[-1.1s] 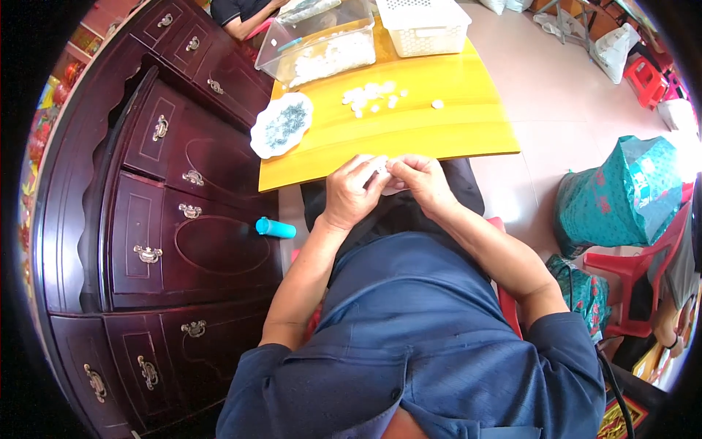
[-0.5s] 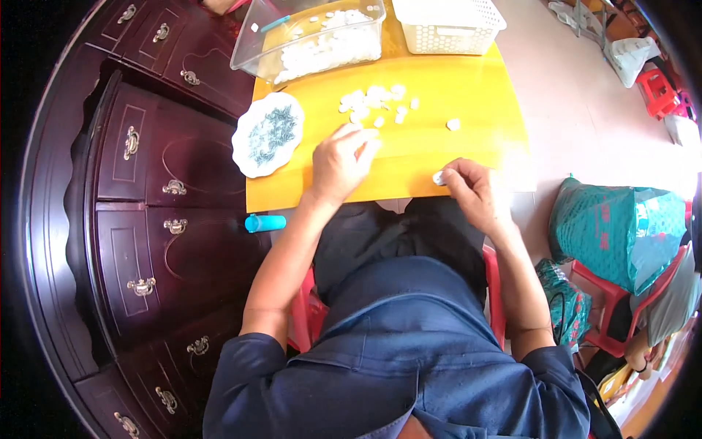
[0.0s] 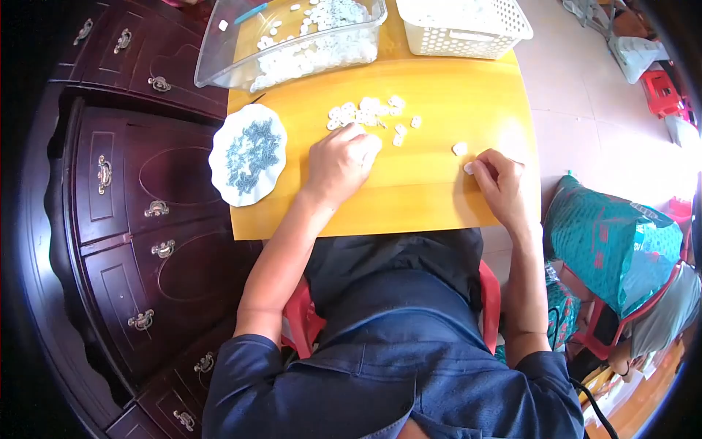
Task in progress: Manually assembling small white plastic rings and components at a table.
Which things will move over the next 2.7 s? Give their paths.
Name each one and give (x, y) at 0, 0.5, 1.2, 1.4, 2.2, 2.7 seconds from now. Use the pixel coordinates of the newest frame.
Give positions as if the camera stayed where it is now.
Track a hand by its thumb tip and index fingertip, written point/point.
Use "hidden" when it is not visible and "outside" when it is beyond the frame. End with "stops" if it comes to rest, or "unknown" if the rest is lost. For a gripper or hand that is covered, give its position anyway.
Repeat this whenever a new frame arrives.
small white plastic ring: hidden (420, 183) (415, 195) (414, 196) hidden hidden
left hand: (377, 145)/(373, 149) (411, 184)/(412, 174) (374, 130)/(377, 122) (379, 132)/(382, 125) (410, 195)/(408, 189) (411, 200)/(410, 194)
right hand: (479, 164)/(480, 164) (428, 184)/(418, 185) (419, 197)/(416, 194) (419, 200)/(412, 191) (419, 192)/(410, 197) (416, 194)/(411, 199)

